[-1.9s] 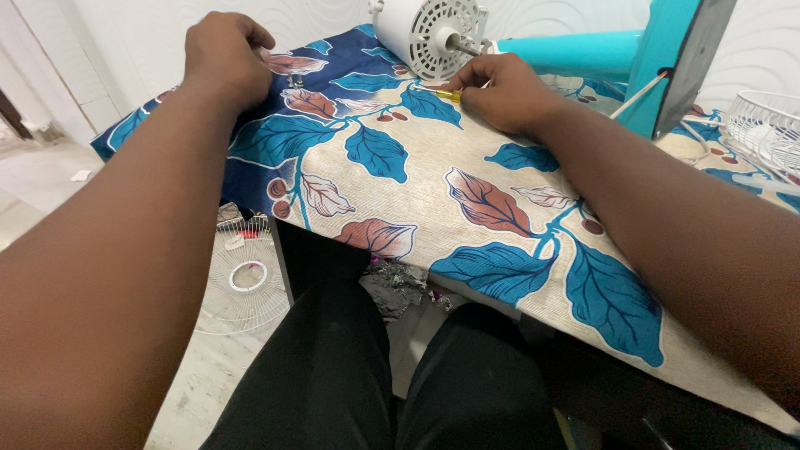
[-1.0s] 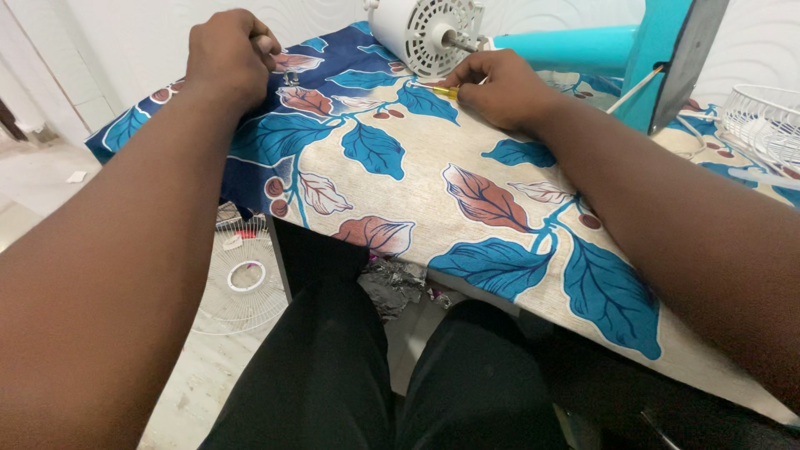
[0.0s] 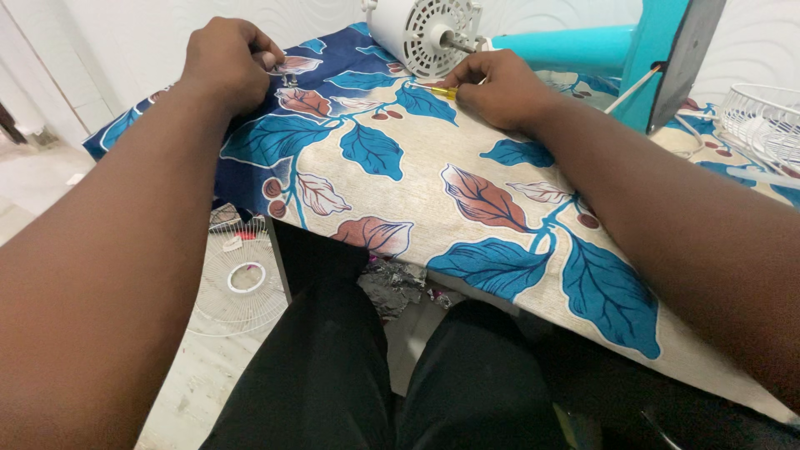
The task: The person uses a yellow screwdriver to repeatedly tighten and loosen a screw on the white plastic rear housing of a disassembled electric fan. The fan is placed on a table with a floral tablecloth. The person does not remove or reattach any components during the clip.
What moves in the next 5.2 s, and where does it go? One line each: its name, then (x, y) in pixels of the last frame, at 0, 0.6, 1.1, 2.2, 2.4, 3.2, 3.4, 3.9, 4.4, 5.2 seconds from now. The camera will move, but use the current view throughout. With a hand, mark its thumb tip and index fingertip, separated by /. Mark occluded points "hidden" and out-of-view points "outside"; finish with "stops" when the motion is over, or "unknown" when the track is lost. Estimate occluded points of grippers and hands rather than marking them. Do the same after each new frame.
yellow screwdriver: (445, 93) (446, 93) (445, 92) (494, 32) (487, 44) (482, 50) (484, 52) (502, 34) (511, 35) (521, 33)
white vented motor cover: (435, 34) (435, 34) (435, 34) (433, 43) (437, 41) (443, 48) (445, 50) hidden hidden (450, 47)
turquoise fan body with motor: (580, 50) (580, 50) (580, 50) (591, 45) (591, 44) (596, 49) (596, 51) hidden hidden (610, 53)
left hand: (268, 58)/(273, 61) (277, 63)/(282, 66) (276, 65)/(282, 64) (413, 11)/(401, 19) (422, 16)/(408, 23) (428, 20)/(411, 26) (431, 20)/(414, 20) unknown
right hand: (459, 97)/(451, 87) (460, 98)/(451, 90) (460, 98)/(450, 89) (474, 36)/(486, 22) (463, 46)/(468, 33) (462, 56)/(461, 51) (463, 56)/(460, 53) (495, 44)/(498, 58) (497, 44)/(491, 48) (498, 38)/(498, 42)

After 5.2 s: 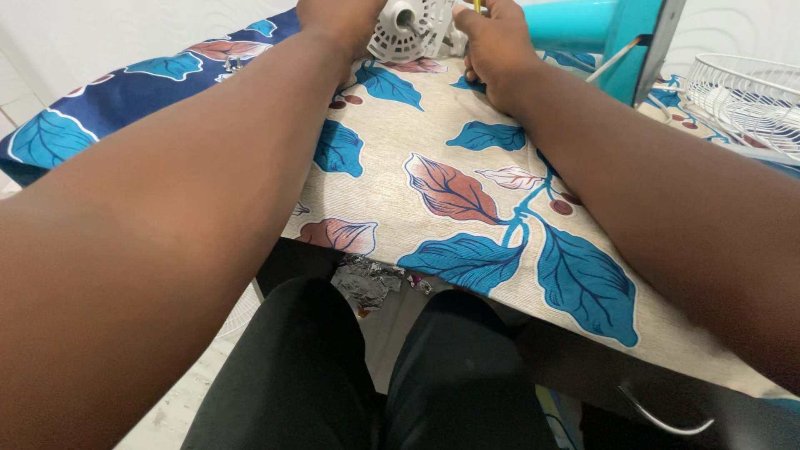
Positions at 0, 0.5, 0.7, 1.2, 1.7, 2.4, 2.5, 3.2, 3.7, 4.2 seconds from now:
yellow screwdriver: (478, 6) (474, 11) (468, 14) (458, 16) (459, 16) (457, 29) (459, 28) (456, 32) (450, 21) (450, 25)
turquoise fan body with motor: (569, 26) (579, 32) (581, 33) (577, 31) (578, 31) stops
right hand: (454, 13)/(454, 17) (437, 20)/(453, 15) (437, 19)/(458, 6) (431, 27)/(444, 27) (438, 22)/(441, 21) (413, 44)/(432, 18) (420, 34)/(434, 24) (421, 38)/(444, 29) (420, 29)/(450, 45) (419, 28)/(454, 39)

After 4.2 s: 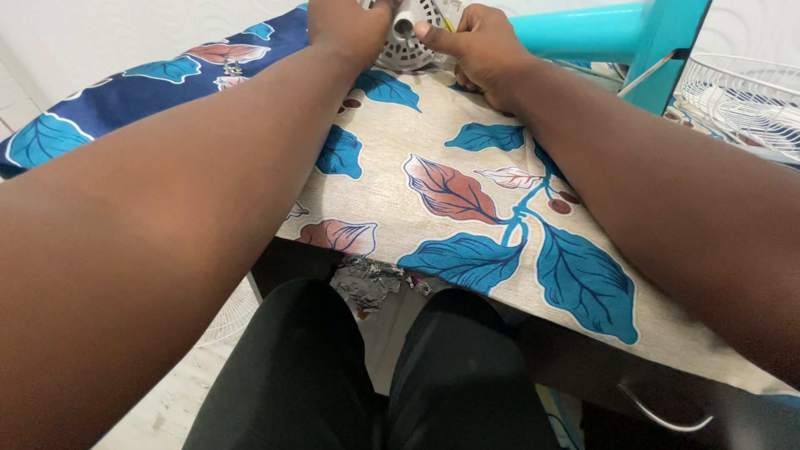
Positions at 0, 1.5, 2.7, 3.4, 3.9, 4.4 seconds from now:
yellow screwdriver: (449, 26) (480, 12) (500, 14) (494, 10) (484, 9) (476, 11)
white vented motor cover: (406, 30) (403, 14) (421, 22) stops
left hand: outside (376, 5)/(369, 8) (384, 6)/(385, 16) (386, 7)/(390, 21) (385, 5)/(390, 10) outside
right hand: (419, 29)/(453, 40) (444, 16)/(453, 16) (451, 6)/(471, 13) (441, 11)/(475, 1) (435, 9)/(456, 4) (430, 20)/(441, 9)

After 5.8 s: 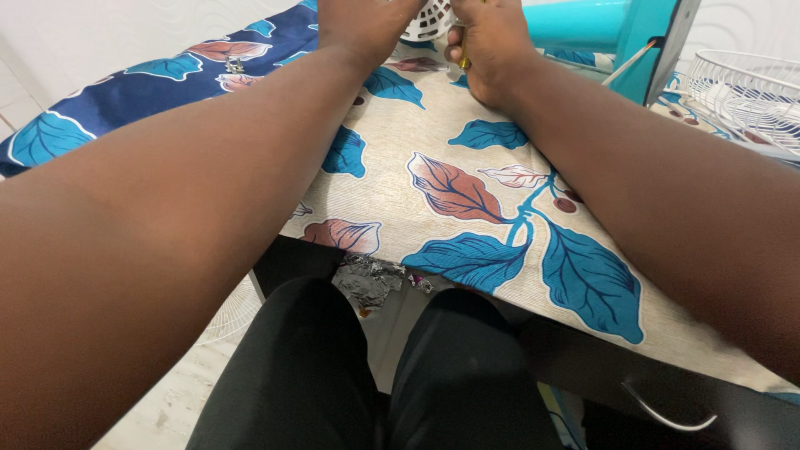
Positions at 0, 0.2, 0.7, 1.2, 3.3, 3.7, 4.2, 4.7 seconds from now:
yellow screwdriver: (472, 35) (470, 34) (475, 32) (476, 9) (471, 2) outside outside (495, 1)
white vented motor cover: (428, 15) (425, 14) (425, 14) (423, 15) (423, 25) (421, 33) (423, 34) (428, 33)
left hand: outside outside outside outside (453, 39)/outside outside outside outside/(400, 9)
right hand: outside outside outside outside/(448, 4) (452, 14)/(455, 24) (449, 22)/(456, 30) (466, 6)/(465, 27) outside/(466, 21)

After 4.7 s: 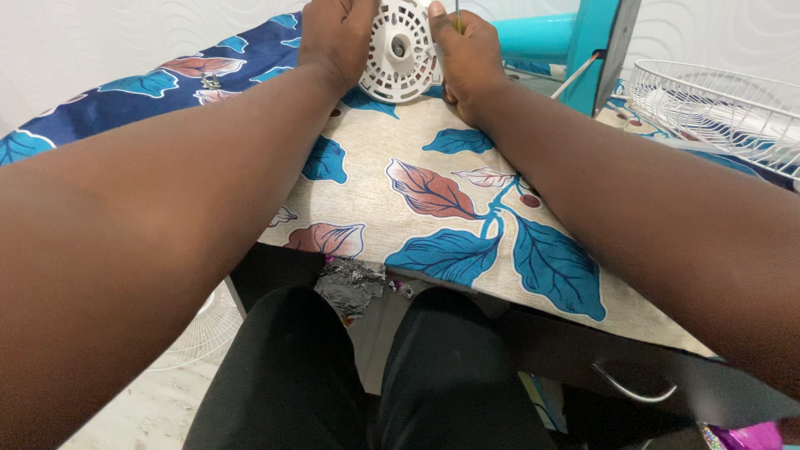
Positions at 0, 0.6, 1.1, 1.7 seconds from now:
yellow screwdriver: (459, 22) (483, 43) (495, 45) (530, 42)
white vented motor cover: (399, 51) (417, 71) (422, 71) (445, 68)
left hand: outside/(371, 29) (386, 10)/(381, 20) (396, 18)/(387, 29) (412, 16)/(415, 42)
right hand: (436, 8)/(433, 40) (458, 32)/(467, 68) (462, 33)/(461, 63) (485, 34)/(487, 55)

